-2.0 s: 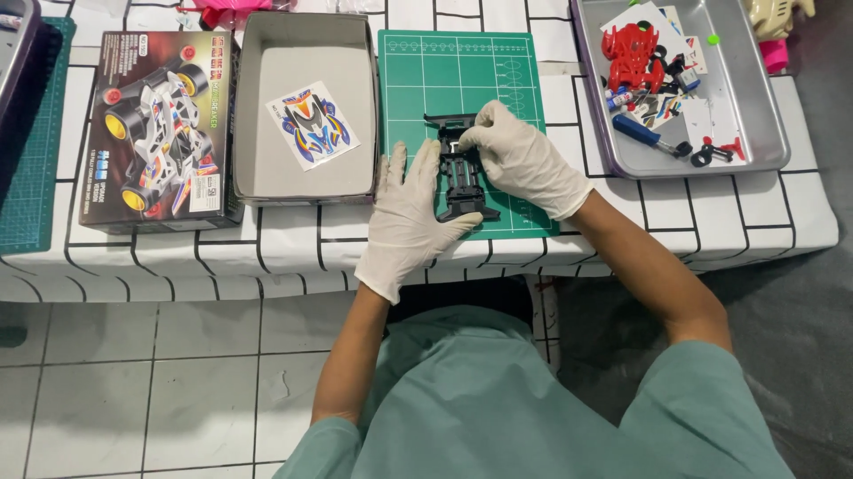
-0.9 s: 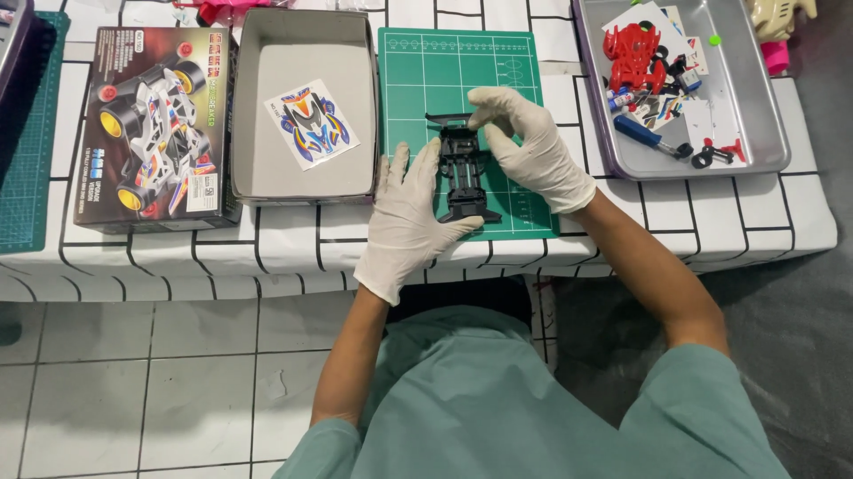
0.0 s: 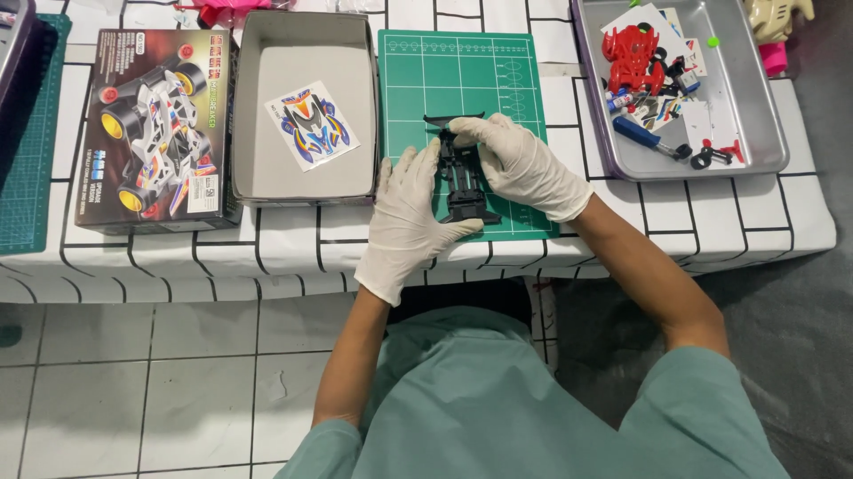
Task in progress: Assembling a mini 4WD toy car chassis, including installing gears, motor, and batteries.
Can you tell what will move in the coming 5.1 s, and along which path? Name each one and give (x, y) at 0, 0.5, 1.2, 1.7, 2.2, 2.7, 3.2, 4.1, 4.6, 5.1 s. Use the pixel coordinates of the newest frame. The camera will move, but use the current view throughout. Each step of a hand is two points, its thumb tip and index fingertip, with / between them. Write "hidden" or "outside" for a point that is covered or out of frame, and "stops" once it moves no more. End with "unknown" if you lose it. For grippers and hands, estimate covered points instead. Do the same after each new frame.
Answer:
right hand: (482, 145)/(448, 129) (459, 159)/(451, 122) (462, 152)/(452, 124) (477, 146)/(457, 126) (481, 151)/(452, 139) (482, 152)/(448, 144) (489, 144)/(448, 128) (500, 128)/(462, 120) (517, 113)/(486, 89) (695, 43)/(680, 27)

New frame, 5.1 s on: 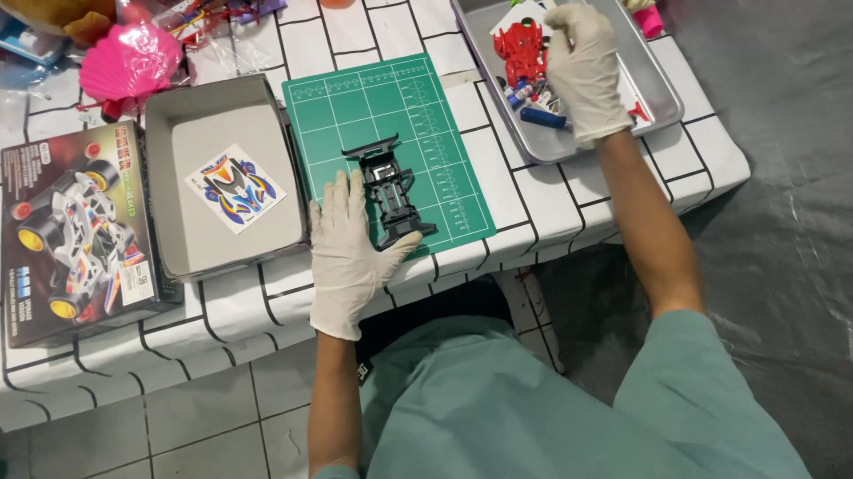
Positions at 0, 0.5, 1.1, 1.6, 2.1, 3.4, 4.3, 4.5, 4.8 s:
small silver motor with blue end cap: (566, 67) (566, 67) (566, 67) (566, 67) hidden (413, 149) (418, 164) (410, 168) (400, 165)
left hand: (421, 237)/(354, 170) (419, 237)/(352, 174) (420, 236)/(354, 173) (418, 235)/(353, 171) (419, 236)/(355, 173) (405, 170)/(399, 165) (393, 175)/(399, 168) (401, 170)/(396, 166) (393, 167)/(391, 166)
right hand: (563, 29)/(546, 19) (597, 54)/(591, 50) (608, 6)/(600, 5) (587, 64)/(581, 52) (553, 84)/(546, 73) (403, 164)/(407, 146) (420, 167)/(420, 140) (410, 173)/(419, 149) (406, 164)/(405, 144)

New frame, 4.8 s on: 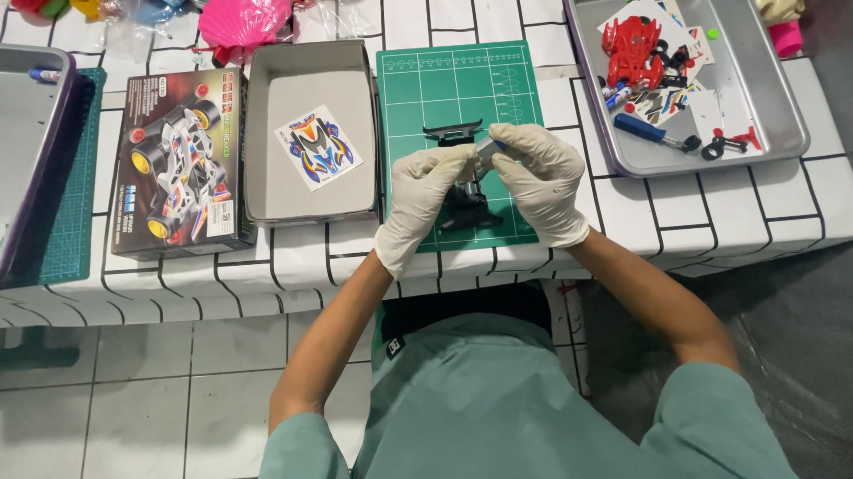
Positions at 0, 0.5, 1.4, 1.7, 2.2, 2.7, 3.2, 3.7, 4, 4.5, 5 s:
left hand: (477, 151)/(474, 151) (488, 153)/(485, 153) (484, 151)/(476, 142) (488, 158)/(478, 151) (490, 164)/(480, 156) (492, 172)/(479, 149) (488, 179)/(477, 154) (495, 196)/(476, 147) (495, 188)/(478, 156) (488, 185)/(475, 155) (478, 182)/(472, 143)
right hand: (492, 151)/(496, 130) (494, 150)/(497, 127) (493, 152)/(495, 126) (489, 153)/(492, 127) (492, 147)/(496, 123) (489, 151)/(493, 128) (483, 151)/(481, 128) (474, 155)/(476, 129) (473, 156)/(479, 136) (473, 157)/(481, 138) (470, 149)/(483, 126)

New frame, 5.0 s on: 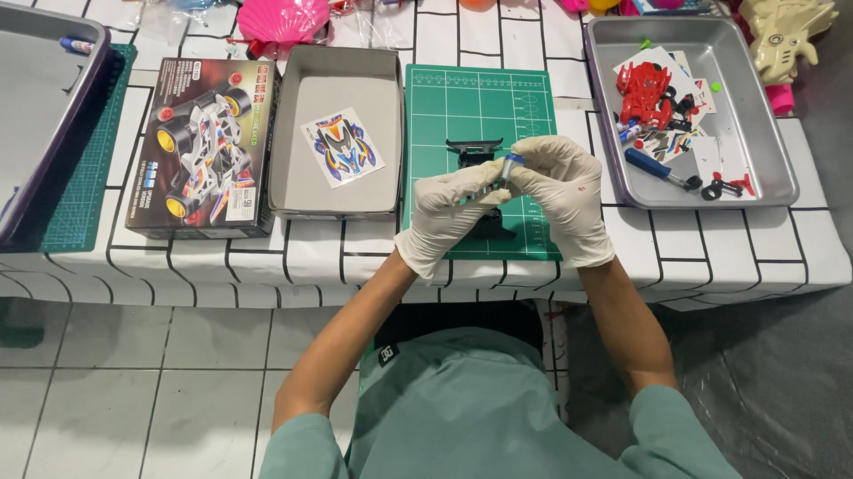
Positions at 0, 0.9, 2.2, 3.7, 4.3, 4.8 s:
small silver motor with blue end cap: (510, 166) (508, 175) (503, 170) (521, 158) (506, 168) (493, 169)
left hand: (502, 195)/(498, 158) (508, 195)/(505, 164) (510, 187)/(501, 168) (506, 179)/(497, 140) (509, 176)/(498, 152) (505, 163)/(495, 167)
right hand: (501, 162)/(515, 142) (499, 167)/(514, 152) (496, 165)/(513, 157) (508, 165)/(522, 139) (492, 176)/(505, 153) (492, 176)/(492, 157)

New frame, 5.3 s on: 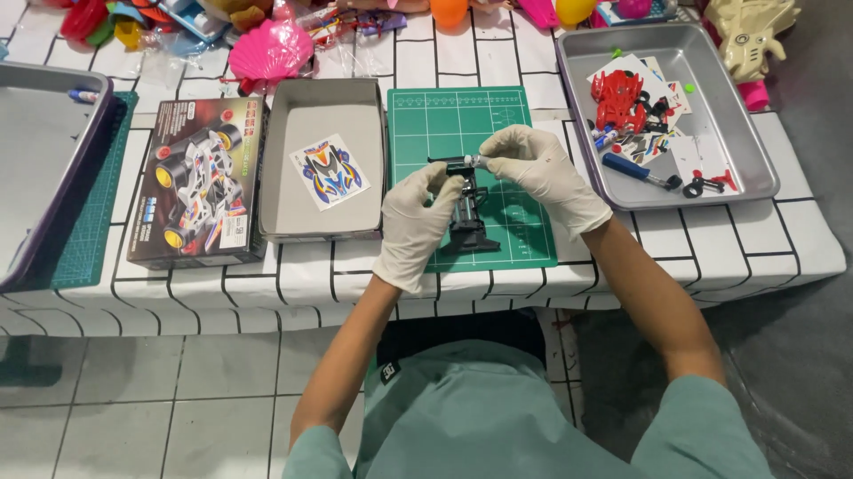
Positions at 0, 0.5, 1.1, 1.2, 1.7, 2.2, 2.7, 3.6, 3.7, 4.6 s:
small silver motor with blue end cap: (476, 161) (473, 165) (463, 178) stops
left hand: (469, 181)/(452, 169) (490, 258)/(434, 178) (484, 254)/(437, 179) (485, 254)/(438, 179) stops
right hand: (482, 167)/(482, 149) (468, 167)/(466, 151) (465, 180)/(460, 169) (464, 184)/(459, 173) (464, 184)/(462, 176) (476, 167)/(473, 160) (473, 165)/(469, 160) (464, 185)/(460, 177) (463, 186)/(460, 180) (462, 183)/(468, 177)

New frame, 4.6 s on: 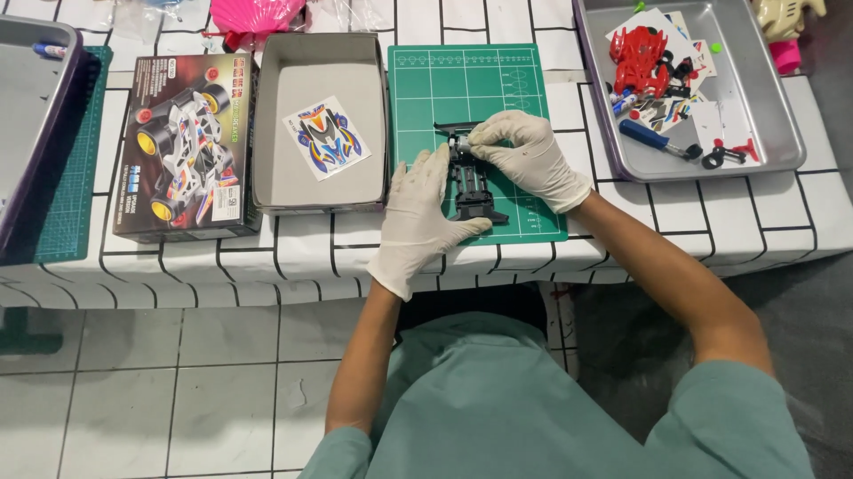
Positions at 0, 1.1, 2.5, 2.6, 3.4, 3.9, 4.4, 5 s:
small black plastic cover piece: (684, 69) (684, 69) (684, 69) (684, 69) (684, 69) (684, 69) (690, 69) (742, 63)
right hand: (467, 150)/(474, 144) (467, 153)/(466, 153) (498, 149)/(475, 152) (494, 150)/(472, 155) (484, 152)/(467, 152) (552, 133)/(538, 119) (680, 98)/(680, 73) (748, 78)/(752, 58)

